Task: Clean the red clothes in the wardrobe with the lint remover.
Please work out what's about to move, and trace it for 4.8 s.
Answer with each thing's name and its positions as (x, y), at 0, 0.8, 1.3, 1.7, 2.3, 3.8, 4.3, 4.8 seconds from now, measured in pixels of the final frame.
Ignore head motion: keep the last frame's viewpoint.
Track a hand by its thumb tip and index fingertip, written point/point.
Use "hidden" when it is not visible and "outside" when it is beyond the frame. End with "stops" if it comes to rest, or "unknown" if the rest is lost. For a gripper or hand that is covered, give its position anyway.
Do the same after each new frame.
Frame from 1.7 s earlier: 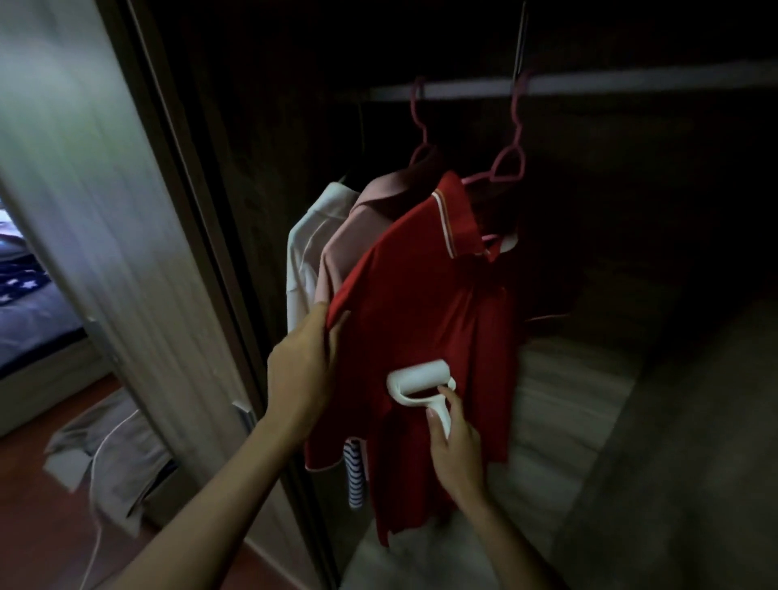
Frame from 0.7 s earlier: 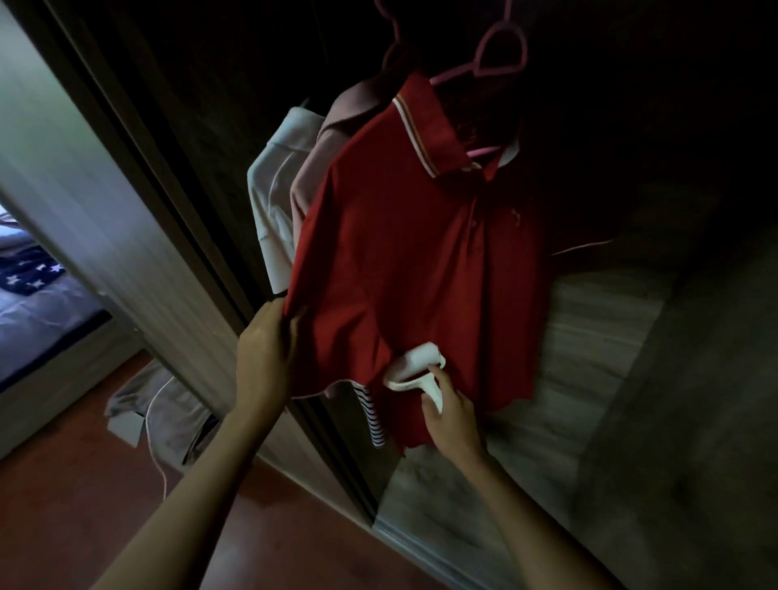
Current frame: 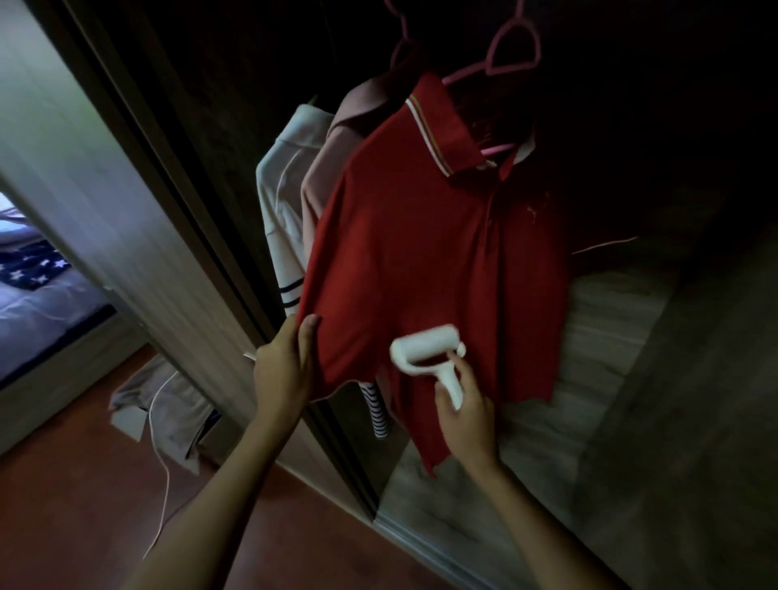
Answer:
white lint roller: (428, 352) (440, 339) (495, 254) (476, 320) (481, 327) (570, 225) (577, 247) (533, 286)
red polo shirt with white trim: (432, 262) (436, 245) (423, 261) (437, 272) (453, 259) (480, 255) (473, 255) (470, 239)
left hand: (313, 314)/(313, 326) (327, 340)/(327, 343) (299, 349)/(307, 337) (302, 346)/(309, 339) (347, 295)/(332, 265) (403, 180)/(453, 108) (440, 208)/(450, 128) (437, 229)/(439, 148)
right hand: (440, 385)/(448, 352) (443, 370)/(454, 340) (499, 300)/(533, 265) (484, 347)/(501, 320) (493, 349)/(504, 325) (575, 254)/(597, 235) (584, 268)/(602, 254) (538, 315)/(549, 296)

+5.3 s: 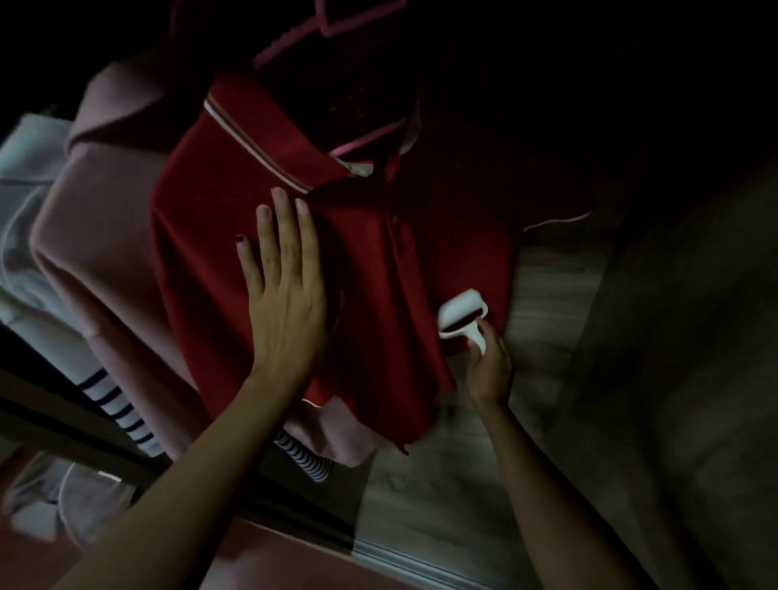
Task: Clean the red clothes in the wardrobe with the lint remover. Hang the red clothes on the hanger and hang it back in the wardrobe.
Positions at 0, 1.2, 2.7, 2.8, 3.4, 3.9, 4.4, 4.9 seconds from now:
white lint roller: (463, 316) (422, 415) hidden hidden hidden hidden hidden hidden
red polo shirt with white trim: (359, 268) (355, 264) (450, 204) stops
left hand: (329, 274)/(291, 201) (340, 393)/(324, 318) unknown
right hand: (472, 343)/(479, 320) (442, 442)/(448, 412) unknown

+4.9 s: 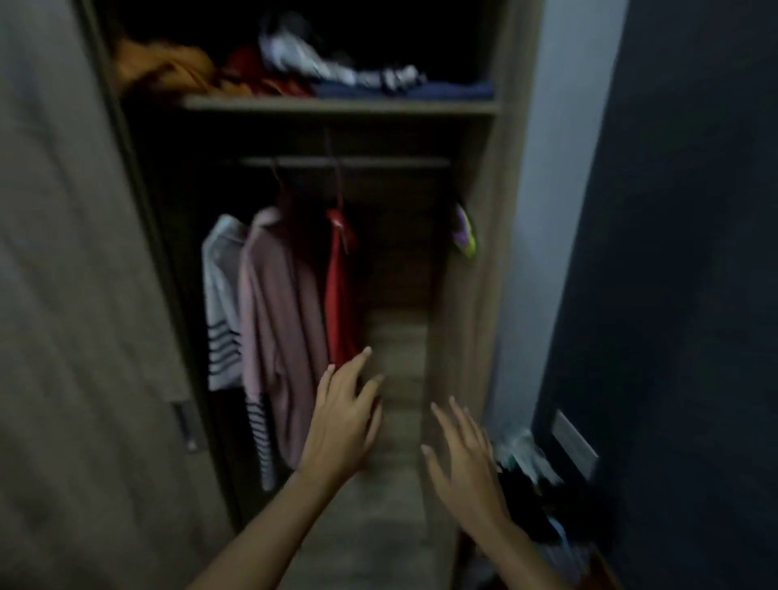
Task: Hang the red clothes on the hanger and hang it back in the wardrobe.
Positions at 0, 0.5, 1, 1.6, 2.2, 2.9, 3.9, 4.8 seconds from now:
black and white patterned garment: (328, 63) (328, 63) (340, 73) (346, 62) (389, 42) (395, 76) stops
red polo shirt with yellow trim: (258, 71) (258, 71) (258, 71) (258, 71) (258, 71) (258, 71) (258, 71) (278, 79)
left hand: (376, 404)/(381, 381) (324, 115)/(331, 84) (318, 84)/(327, 40) (325, 76)/(341, 36) (360, 41)/(381, 20) (382, 48)/(377, 59) (390, 73)/(383, 81) (283, 94)/(259, 53)
right hand: (425, 447)/(431, 405) (361, 126)/(367, 86) (353, 93)/(349, 57) (386, 80)/(362, 51) (441, 39)/(434, 29) (429, 59)/(436, 64) (398, 73)/(410, 91) (273, 90)/(268, 27)

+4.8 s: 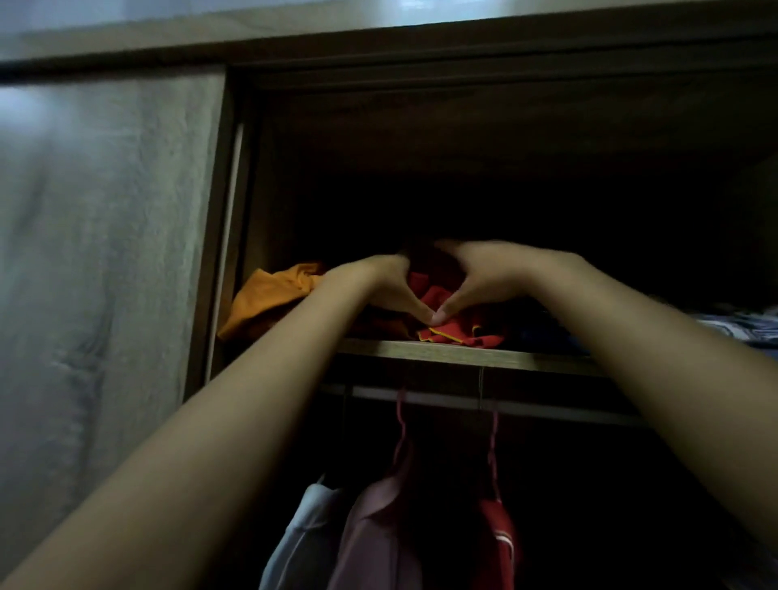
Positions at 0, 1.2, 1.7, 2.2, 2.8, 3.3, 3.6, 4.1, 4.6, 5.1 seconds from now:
red polo shirt with yellow trim: (440, 304) (538, 322) outside outside outside outside outside outside outside outside
left hand: (443, 322)/(411, 269) (534, 381)/(495, 276) outside/(629, 560) outside outside outside outside outside outside outside
right hand: (433, 320)/(433, 242) (524, 387)/(579, 289) outside/(697, 583) outside outside outside outside outside outside (750, 587)/(743, 549)

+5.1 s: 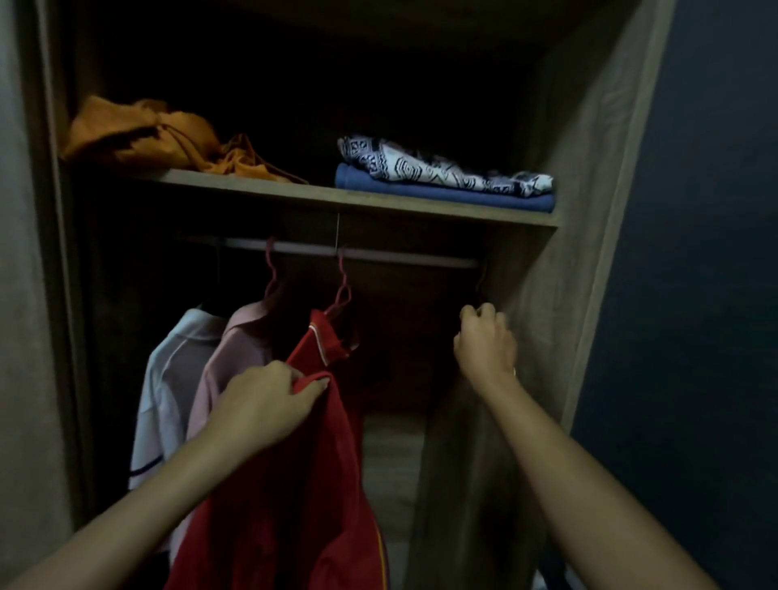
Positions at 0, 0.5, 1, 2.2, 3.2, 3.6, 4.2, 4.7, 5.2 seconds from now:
red polo shirt with yellow trim: (298, 499) (300, 485) (302, 473) (332, 589) outside (348, 563) (338, 572) (364, 529) (385, 426)
purple hanger: hidden hidden hidden (428, 473) (390, 435) (383, 417) (396, 396) (395, 384) (382, 279)
right hand: (464, 335)/(467, 319) (482, 327)/(484, 318) (485, 323)/(481, 317) (448, 451)/(433, 465) (330, 453)/(335, 440) (319, 451)/(326, 437) (351, 427)/(355, 418) (353, 396)/(369, 399) (374, 311)/(370, 301)

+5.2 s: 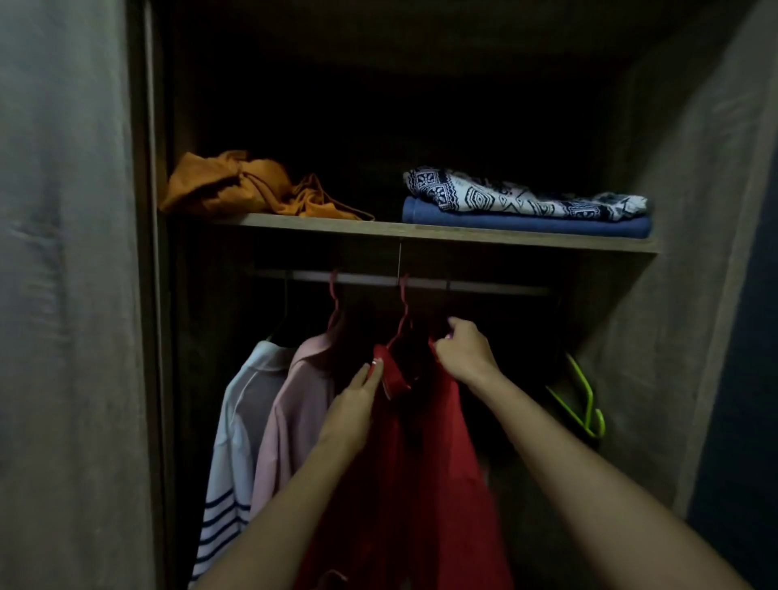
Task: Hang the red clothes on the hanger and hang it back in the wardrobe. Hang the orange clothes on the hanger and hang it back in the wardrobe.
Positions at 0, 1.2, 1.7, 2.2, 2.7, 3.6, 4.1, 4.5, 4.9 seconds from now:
red polo shirt with yellow trim: (468, 487) (440, 522) stops
orange shirt: (237, 187) (237, 187) (274, 188) (274, 180) (277, 336) outside outside outside outside
left hand: (360, 409)/(379, 357) (365, 342)/(344, 288) (271, 176)/(263, 148) (283, 198)/(261, 198) (287, 363)/(292, 339) (305, 491)/(326, 492) (302, 451)/(314, 468) (252, 460)/(262, 449) (341, 547)/(338, 471)
right hand: (441, 345)/(435, 333) (415, 355)/(452, 290) (308, 206)/(326, 176) (291, 208)/(313, 212) (317, 370)/(333, 328) (382, 568)/(388, 505) (402, 582)/(382, 581) (398, 526)/(384, 521) (382, 468)/(368, 431)

